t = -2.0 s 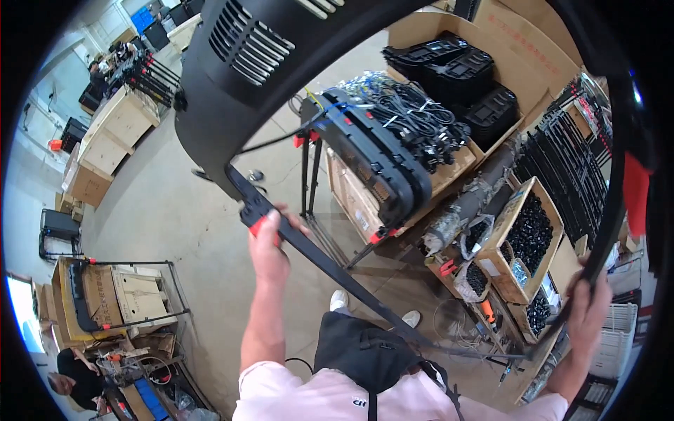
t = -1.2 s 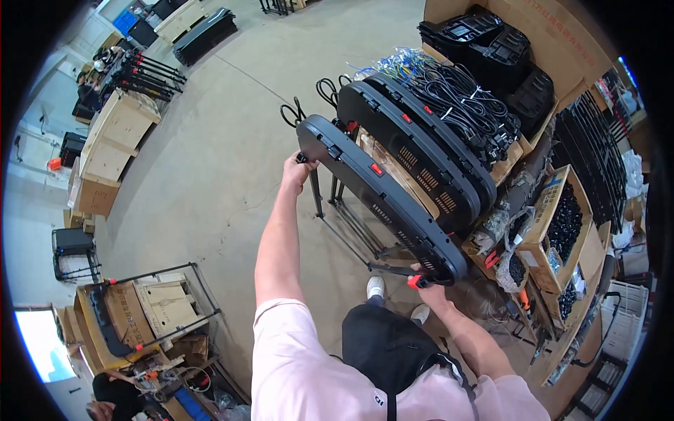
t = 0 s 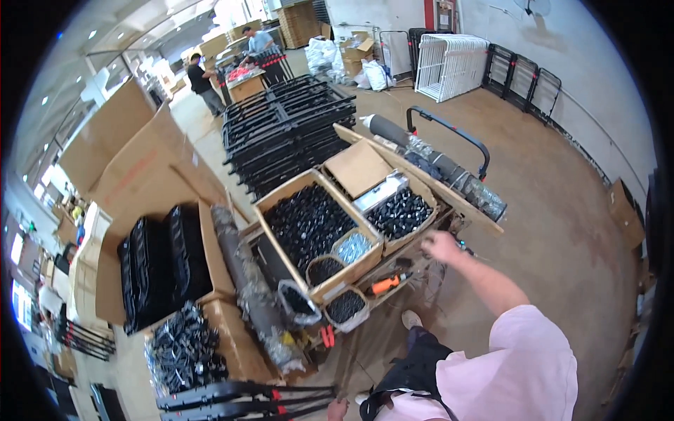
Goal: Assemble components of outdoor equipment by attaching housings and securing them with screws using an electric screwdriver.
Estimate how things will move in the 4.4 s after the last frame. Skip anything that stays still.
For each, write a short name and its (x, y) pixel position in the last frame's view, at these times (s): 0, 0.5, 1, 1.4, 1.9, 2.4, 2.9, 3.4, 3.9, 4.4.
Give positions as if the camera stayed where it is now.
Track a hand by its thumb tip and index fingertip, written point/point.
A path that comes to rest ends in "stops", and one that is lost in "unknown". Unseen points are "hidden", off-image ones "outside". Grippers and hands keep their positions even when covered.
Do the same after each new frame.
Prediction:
bare black tube frame with red clips: (451, 135) (439, 132) (438, 125) (429, 166) (400, 195) (377, 223) (358, 226) (375, 224) (393, 214) (393, 214)
black pistol-grip power driver: (463, 247) (463, 247) (463, 247) (463, 247) (463, 247) (463, 247) (463, 247) (463, 247) (450, 233) (486, 241)
left hand: (344, 398)/(343, 400) (367, 325)/(363, 327) (398, 242)/(402, 249) (370, 211)/(373, 218) (297, 280)/(299, 286) (262, 328)/(256, 330) (262, 326)/(254, 330) (257, 328)/(248, 332) (314, 265)/(313, 263) (458, 195)/(459, 195)
right hand: (423, 244)/(424, 242) (462, 136)/(468, 144) (461, 132)/(466, 142) (469, 216)/(470, 214) (460, 213)/(457, 216) (435, 251)/(434, 254) (437, 248)/(435, 251) (442, 265)/(446, 262) (440, 251)/(441, 251) (489, 258)/(489, 255)

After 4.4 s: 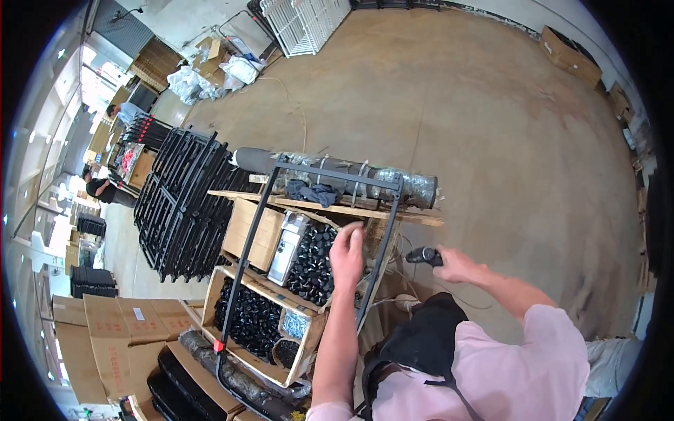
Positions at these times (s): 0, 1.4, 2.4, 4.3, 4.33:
black pistol-grip power driver: (424, 256) (422, 188) (429, 184) (281, 155) (282, 155)
left hand: (358, 232)/(361, 226) (399, 159)/(403, 162) (406, 154)/(411, 160) (246, 143)/(255, 145) (247, 142)/(256, 145)
right hand: (437, 270)/(438, 258) (412, 193)/(422, 193) (418, 193)/(421, 189) (265, 160)/(274, 162) (266, 160)/(274, 162)

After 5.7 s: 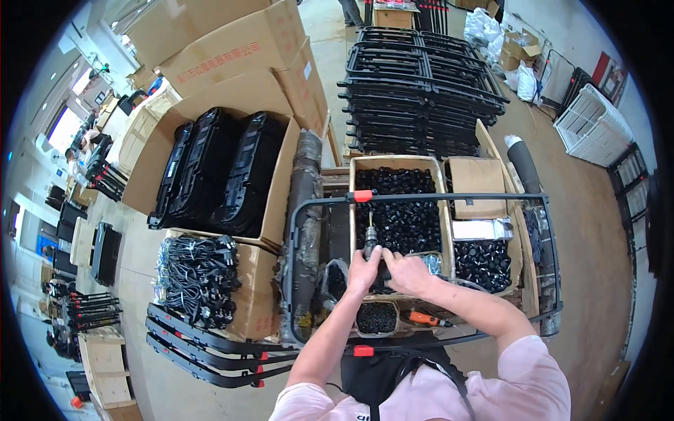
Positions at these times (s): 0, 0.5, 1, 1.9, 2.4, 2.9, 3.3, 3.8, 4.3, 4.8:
black pistol-grip power driver: (374, 256) (355, 248) (354, 245) (351, 237) (352, 236) (351, 240) (361, 245) (364, 238) (364, 236) (364, 233)
left hand: (380, 248)/(369, 256) (356, 239)/(348, 245) (356, 238)/(347, 244) (356, 231)/(343, 237) (357, 231)/(342, 238) (358, 236)/(342, 241) (368, 240)/(351, 244) (372, 235)/(353, 240) (372, 233)/(352, 236) (372, 230)/(353, 234)
right hand: (391, 282)/(390, 254) (368, 270)/(368, 248) (369, 269)/(369, 245) (365, 263)/(366, 238) (366, 264)/(363, 247) (364, 269)/(364, 252) (372, 274)/(376, 251) (377, 268)/(381, 248) (375, 265)/(379, 240) (377, 261)/(377, 243)

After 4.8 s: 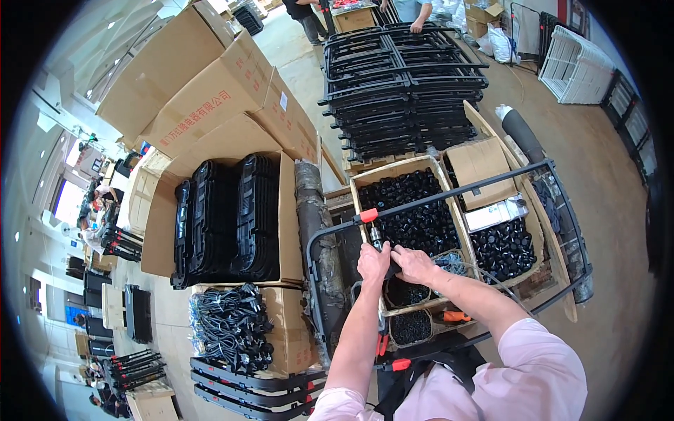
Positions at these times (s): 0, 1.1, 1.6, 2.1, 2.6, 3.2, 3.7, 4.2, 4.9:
black pistol-grip power driver: (380, 248) (387, 267) (420, 367) (407, 402) (397, 397) (395, 391) (395, 392) (397, 395) (410, 392)
left hand: (388, 243)/(370, 251) (395, 260)/(376, 265) (424, 356)/(416, 356) (409, 386)/(406, 389) (400, 380)/(397, 382) (400, 373)/(393, 375) (400, 375)/(393, 375) (401, 380)/(395, 380) (411, 377)/(406, 379)
right hand: (399, 273)/(395, 255) (405, 290)/(400, 272) (434, 380)/(432, 360) (423, 405)/(417, 389) (411, 402)/(410, 387) (410, 398)/(410, 381) (410, 399)/(406, 388) (412, 402)/(408, 391) (422, 400)/(421, 381)

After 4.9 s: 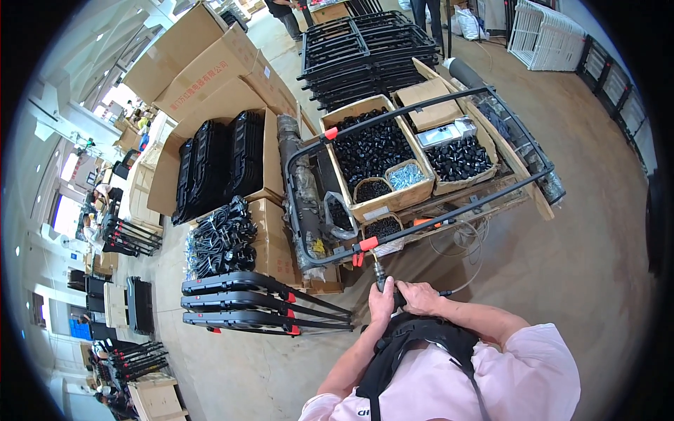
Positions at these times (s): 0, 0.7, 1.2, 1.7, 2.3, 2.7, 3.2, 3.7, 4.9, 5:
black pistol-grip power driver: (386, 286) (385, 281) (385, 282) (388, 287) (484, 233) (495, 197) (500, 197) stops
black threaded foot knob: hidden hidden hidden hidden hidden hidden hidden (438, 182) (474, 90) (474, 89)
black threaded foot knob: hidden hidden hidden hidden hidden hidden hidden (467, 169) (528, 171) (529, 168)
left hand: (389, 279)/(386, 287) (389, 272)/(384, 280) (391, 275)/(386, 281) (395, 283)/(390, 289) (435, 237)/(435, 234) (442, 181)/(439, 178) (436, 192)/(438, 189) (441, 189)/(439, 183) (476, 91)/(477, 86) (475, 90)/(476, 83)
right hand: (405, 307)/(400, 284) (404, 301)/(399, 279) (405, 304)/(401, 289) (410, 308)/(403, 293) (482, 254)/(490, 238) (493, 213)/(500, 199) (502, 222)/(504, 211) (468, 177)/(468, 178) (525, 173)/(525, 168) (528, 172)/(528, 166)

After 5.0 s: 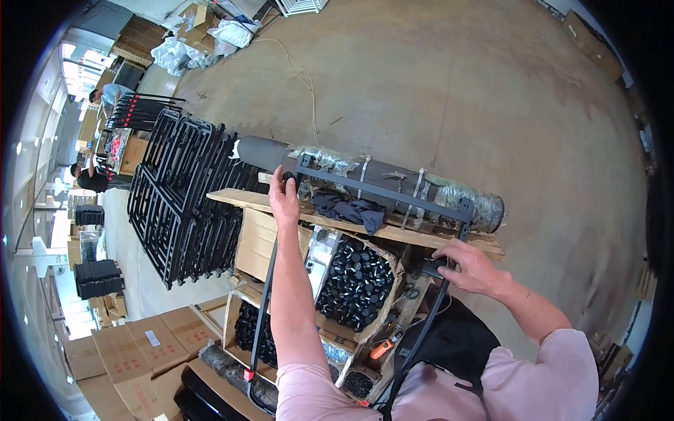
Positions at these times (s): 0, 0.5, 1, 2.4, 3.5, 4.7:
black threaded foot knob: (441, 262) (465, 233) (473, 230) (475, 225) stops
left hand: (290, 179)/(283, 167) (291, 183)/(290, 168) (288, 179)/(290, 167) (298, 174)/(293, 167) stops
right hand: (443, 273)/(439, 257) (467, 244)/(463, 228) (478, 239)/(472, 225) (475, 234)/(483, 222) (473, 227)/(488, 217) (491, 230)/(491, 221)

